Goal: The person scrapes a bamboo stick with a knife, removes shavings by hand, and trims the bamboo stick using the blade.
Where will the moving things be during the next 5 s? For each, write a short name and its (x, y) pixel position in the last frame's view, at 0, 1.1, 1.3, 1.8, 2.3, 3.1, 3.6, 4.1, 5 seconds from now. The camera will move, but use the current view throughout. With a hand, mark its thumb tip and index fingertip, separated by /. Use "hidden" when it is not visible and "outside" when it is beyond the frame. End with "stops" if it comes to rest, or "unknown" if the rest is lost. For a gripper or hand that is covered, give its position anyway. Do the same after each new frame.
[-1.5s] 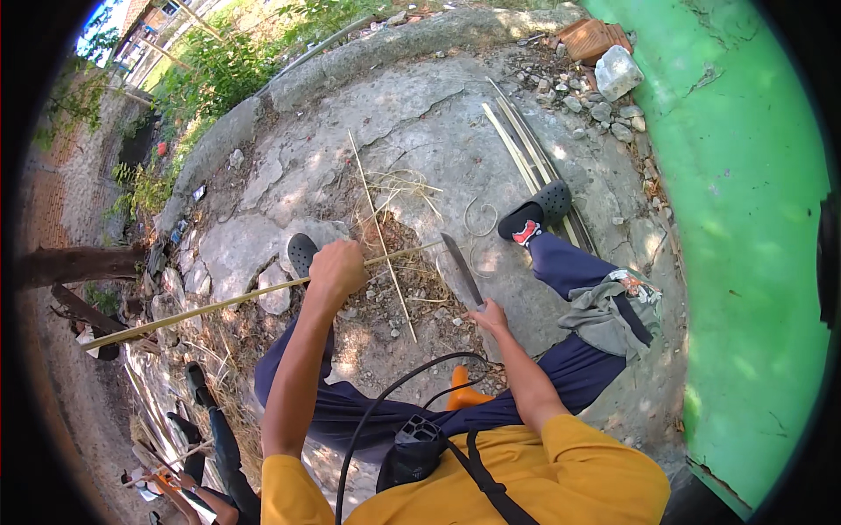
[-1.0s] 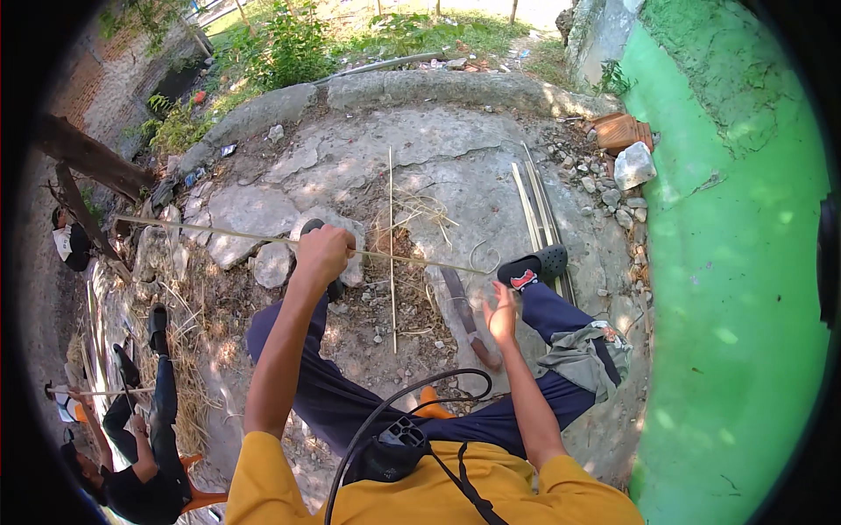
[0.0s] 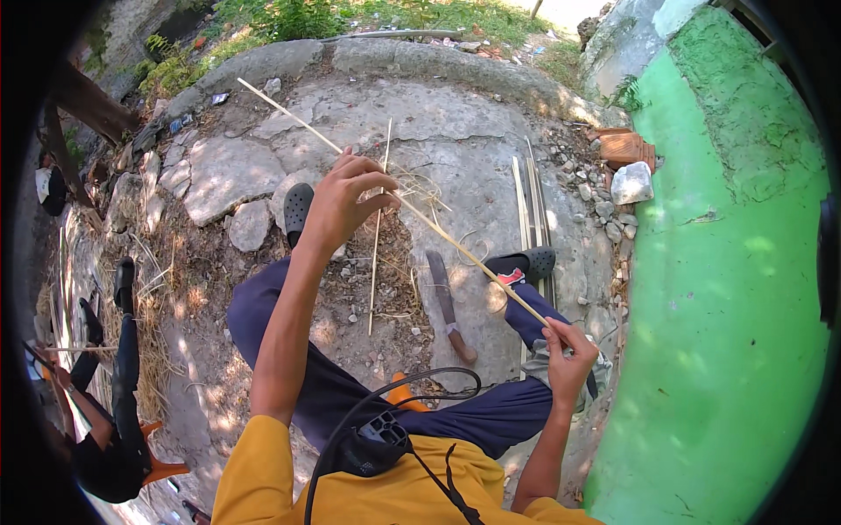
thin bamboo stick: (401, 202) (498, 201) (516, 208) (545, 195) (539, 174) (453, 157) (427, 164) (422, 161) (427, 157)
left hand: (388, 196)/(393, 182) (411, 204)/(402, 158) (414, 202)/(404, 158) (423, 203)/(412, 166) (431, 202)/(421, 166) (442, 217)/(438, 192) (442, 218)/(442, 202) (444, 221)/(431, 211) (445, 223)/(449, 205)
right hand: (548, 325)/(552, 315) (512, 276)/(501, 280) (500, 271)/(489, 275) (523, 257)/(512, 260) (531, 236)/(519, 241) (474, 300)/(455, 306) (452, 308)/(446, 302) (452, 306)/(440, 300) (455, 307)/(446, 305)

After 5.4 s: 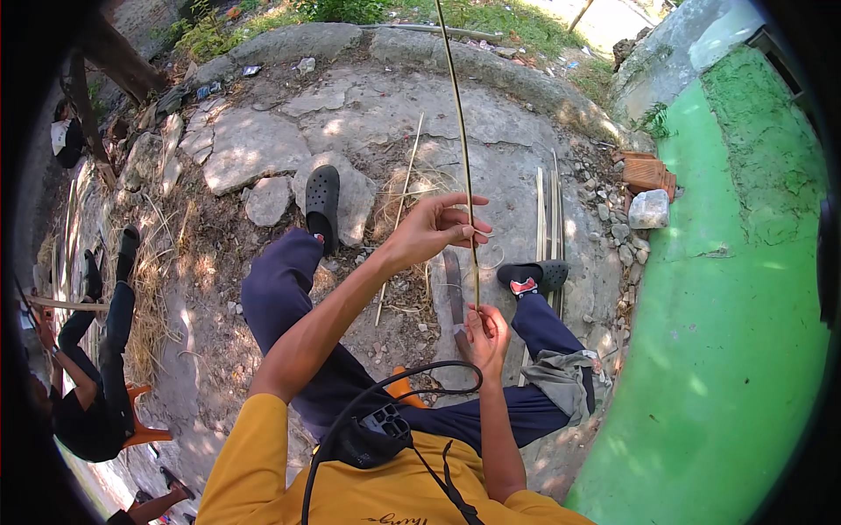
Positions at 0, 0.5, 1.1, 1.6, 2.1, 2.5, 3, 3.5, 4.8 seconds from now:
thin bamboo stick: (467, 157) (465, 161) (457, 150) (398, 134) (342, 131) (327, 145) (331, 157) (376, 141) (424, 156)
long knife with wooden handle: (456, 302) (456, 302) (456, 302) (456, 302) (452, 303) (450, 303) (449, 294) (452, 289) (475, 278)
left hand: (474, 223)/(486, 201) (477, 228)/(490, 206) (475, 225)/(484, 204) (445, 196)/(441, 180) (414, 210)/(406, 207) (418, 228)/(410, 226) (432, 230)/(425, 219) (407, 133)/(403, 117) (447, 144)/(455, 107)
right hand: (473, 308)/(471, 303) (479, 307)/(476, 306) (478, 307)/(478, 305) (476, 287)/(476, 283) (453, 333)/(474, 325) (444, 334)/(463, 327) (437, 319)/(448, 321) (443, 315)/(446, 318) (462, 309)/(459, 318)

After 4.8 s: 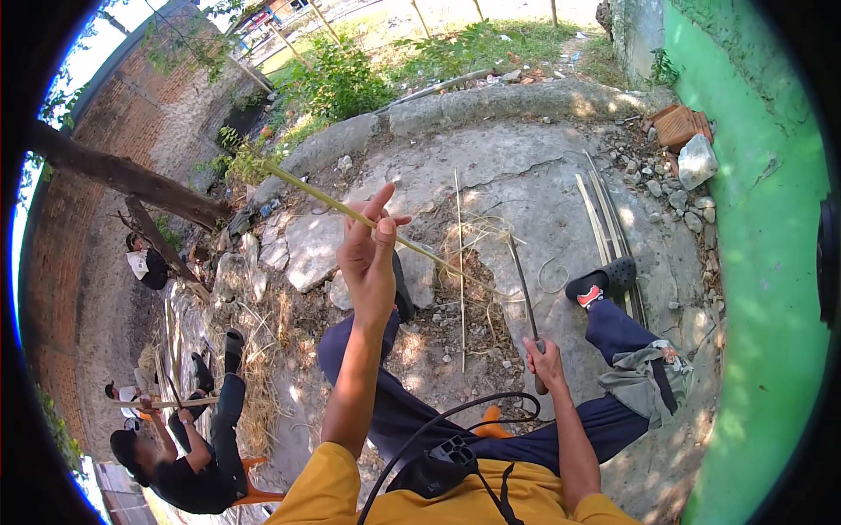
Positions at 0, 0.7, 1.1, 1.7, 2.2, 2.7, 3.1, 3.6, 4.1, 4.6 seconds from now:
thin bamboo stick: (377, 228) (437, 270) (453, 289) (429, 290) (432, 294) (494, 297) (428, 292) (372, 352) (347, 381) (353, 395)
long knife with wooden handle: (528, 304) (529, 316) (534, 315) (537, 318) (550, 305) (631, 278) (552, 301) (492, 325) (459, 363) (454, 364)
left hand: (386, 214)/(387, 184) (463, 274)/(455, 236) (465, 293)/(458, 268) (434, 292)/(426, 270) (432, 297)/(425, 280) (491, 304)/(479, 299) (442, 295)/(423, 265) (268, 363)/(331, 336) (268, 386)/(296, 380) (319, 434)/(288, 406)
right hand: (526, 337)/(528, 345) (527, 351)/(531, 361) (532, 355)/(537, 364) (533, 355)/(537, 363) (548, 349)/(549, 362) (616, 402)/(593, 406) (553, 382)/(548, 391) (512, 383)/(510, 389) (485, 404)/(494, 399) (480, 406)/(489, 400)

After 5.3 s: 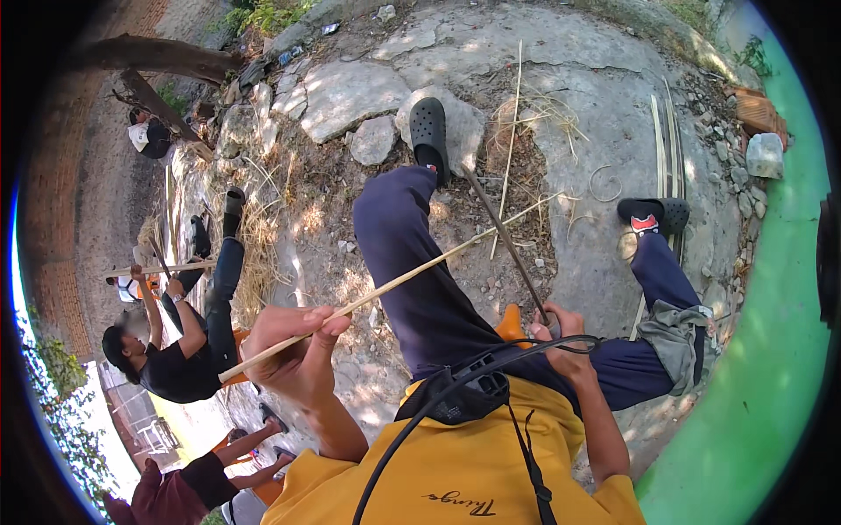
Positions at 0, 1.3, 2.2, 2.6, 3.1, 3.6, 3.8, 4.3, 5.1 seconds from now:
thin bamboo stick: (401, 280) (504, 244) (564, 215) (569, 227) (581, 218) (582, 209) stops
long knife with wooden handle: (511, 249) (536, 254) (526, 253) (545, 249) (524, 266) (513, 271) (514, 271) (523, 259) (523, 255)
left hand: (342, 313)/(311, 315) (441, 343)/(450, 303) (517, 287)/(520, 292) (521, 309)/(523, 288) (528, 307)/(534, 285) (525, 295)/(531, 275) (527, 298)/(532, 275) (524, 298)/(521, 275) (529, 291)/(536, 279)
right hand: (534, 323)/(540, 314) (555, 309)/(563, 305) (545, 296)/(552, 290) (558, 296)/(564, 294) (549, 327)/(558, 317) (543, 341)/(554, 320) (542, 340)/(554, 319) (547, 320)/(555, 313) (543, 328)/(553, 317)

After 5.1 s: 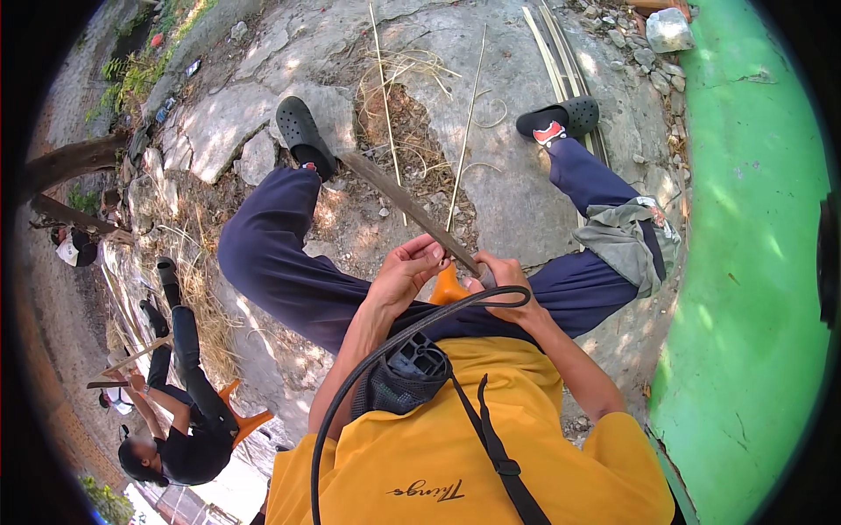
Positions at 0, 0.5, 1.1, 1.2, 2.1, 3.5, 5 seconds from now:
thin bamboo stick: (465, 139) (469, 142) (466, 134) (467, 133) (462, 130) (445, 126) (454, 128)
long knife with wooden handle: (418, 214) (448, 186) (418, 221) (419, 221) (414, 228) (404, 218) (432, 172)
left hand: (438, 247)/(443, 232) (444, 260)/(448, 243) (446, 254)/(439, 237) (444, 251)/(439, 237) (446, 256)/(446, 249) (432, 243)/(431, 239) (435, 244)/(433, 240)
right hand: (468, 279)/(476, 264) (480, 239)/(487, 230) (479, 264)/(481, 246) (478, 266)/(481, 248) (468, 268)/(474, 253) (454, 255)/(455, 243) (466, 217)/(470, 207)

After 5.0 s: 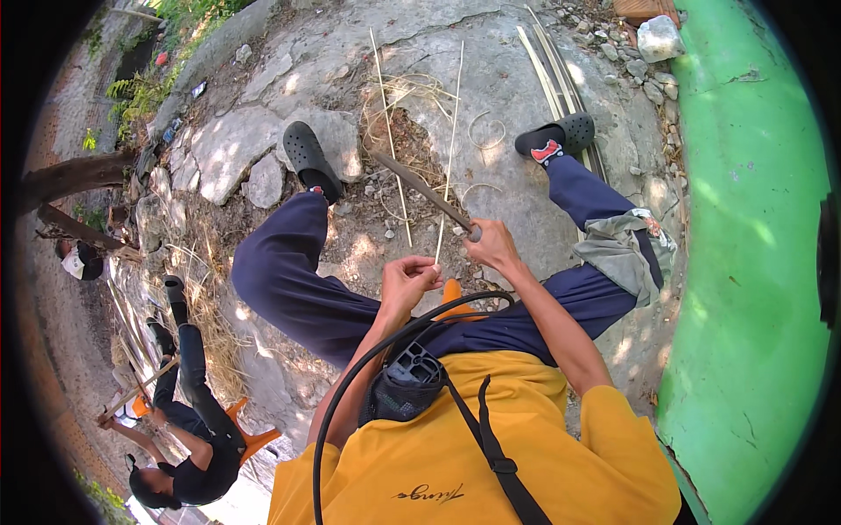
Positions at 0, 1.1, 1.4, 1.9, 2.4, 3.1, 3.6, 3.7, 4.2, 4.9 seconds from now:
long knife with wooden handle: (431, 196) (408, 230) (416, 210) (411, 207) (416, 203) (441, 174) (422, 209) (415, 217) (411, 232) (406, 223)
left hand: (436, 264)/(434, 261) (428, 246)/(432, 255) (431, 248)/(433, 254) (431, 244)/(425, 252) (428, 255)/(423, 258) (426, 252)/(418, 259) (431, 248)/(441, 260) (431, 248)/(440, 257) (432, 245)/(437, 257) (425, 248)/(427, 257)
right hand: (465, 238)/(469, 228) (459, 264)/(460, 250) (460, 251)/(460, 238) (457, 245)/(457, 231) (457, 239)/(458, 226) (472, 220)/(475, 211) (464, 252)/(467, 238) (463, 257)/(466, 244) (457, 264)/(458, 251) (448, 258)/(448, 249)

